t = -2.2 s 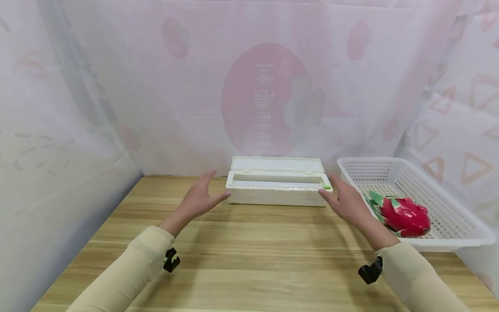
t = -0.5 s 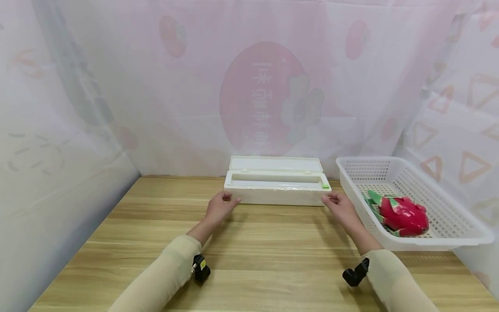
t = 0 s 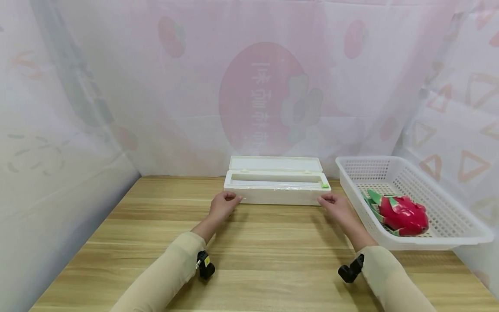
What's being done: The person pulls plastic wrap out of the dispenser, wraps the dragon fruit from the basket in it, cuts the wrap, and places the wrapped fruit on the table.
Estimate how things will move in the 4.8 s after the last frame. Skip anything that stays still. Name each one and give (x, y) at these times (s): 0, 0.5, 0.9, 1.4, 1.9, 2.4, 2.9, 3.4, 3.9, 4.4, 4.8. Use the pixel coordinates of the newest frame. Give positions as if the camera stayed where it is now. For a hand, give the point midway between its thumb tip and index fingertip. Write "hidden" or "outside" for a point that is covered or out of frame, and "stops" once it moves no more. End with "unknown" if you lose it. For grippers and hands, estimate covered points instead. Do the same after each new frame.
left hand: (232, 197) (232, 196) (230, 196) (232, 197) (233, 198) (232, 196) (234, 195) (233, 193) (232, 189) (231, 183) (230, 179)
right hand: (312, 198) (311, 198) (311, 198) (312, 199) (314, 199) (313, 198) (310, 195) (310, 195) (310, 189) (311, 184) (313, 180)

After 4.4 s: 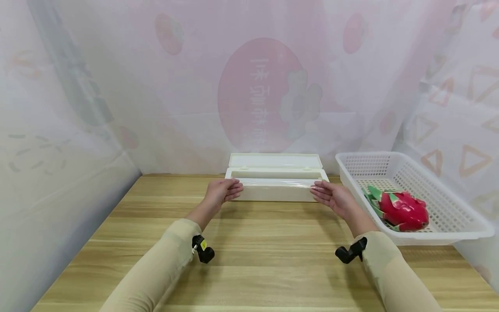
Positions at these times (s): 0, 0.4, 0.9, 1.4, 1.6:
clear plastic wrap sheet: (278, 184) (277, 180) (278, 176) stops
left hand: (231, 180) (230, 176) (229, 172) (229, 166) (229, 165)
right hand: (311, 181) (313, 177) (315, 174) (318, 168) (318, 166)

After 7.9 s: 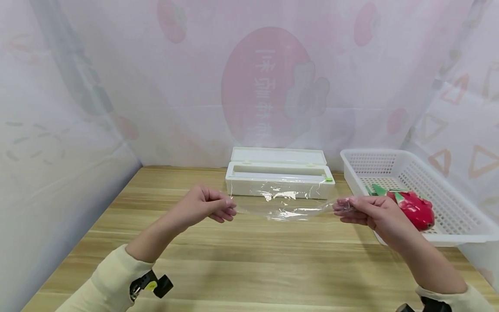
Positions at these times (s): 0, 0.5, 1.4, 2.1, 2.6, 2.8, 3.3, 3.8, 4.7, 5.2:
clear plastic wrap sheet: (281, 198) (281, 206) (279, 217) (280, 223) (280, 228) (280, 229) stops
left hand: (227, 206) (230, 223) (226, 242) (222, 255) (218, 267) (218, 269) (215, 274) (225, 247) (230, 252) (229, 253)
right hand: (335, 202) (327, 215) (320, 244) (326, 266) (330, 284) (330, 285) (332, 275) (318, 252) (314, 260) (316, 260)

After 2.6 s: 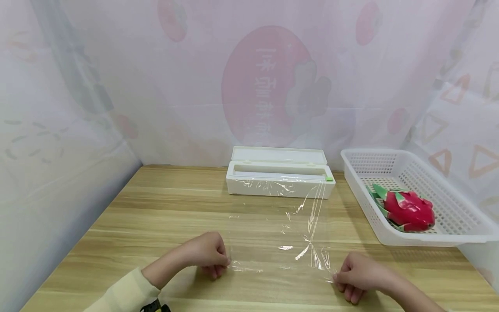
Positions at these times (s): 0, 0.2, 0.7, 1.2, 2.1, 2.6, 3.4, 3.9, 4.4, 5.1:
left hand: (219, 266) (218, 268) (215, 274) (226, 247) (231, 251) stops
right hand: (331, 284) (331, 285) (332, 275) (319, 252) (315, 260) (316, 260) (323, 255) (329, 237) (355, 208) (394, 188)

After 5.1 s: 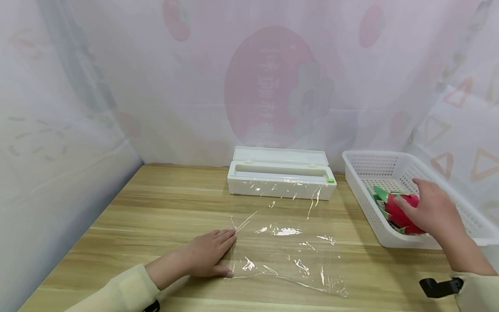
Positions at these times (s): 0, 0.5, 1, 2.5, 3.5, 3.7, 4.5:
red dragon fruit with green leaves: (409, 212) (409, 212) (409, 212) (408, 212) (400, 191) (401, 188) (401, 175)
right hand: (395, 190) (396, 197) (394, 203) (391, 209) (389, 192) (390, 191) (395, 177)

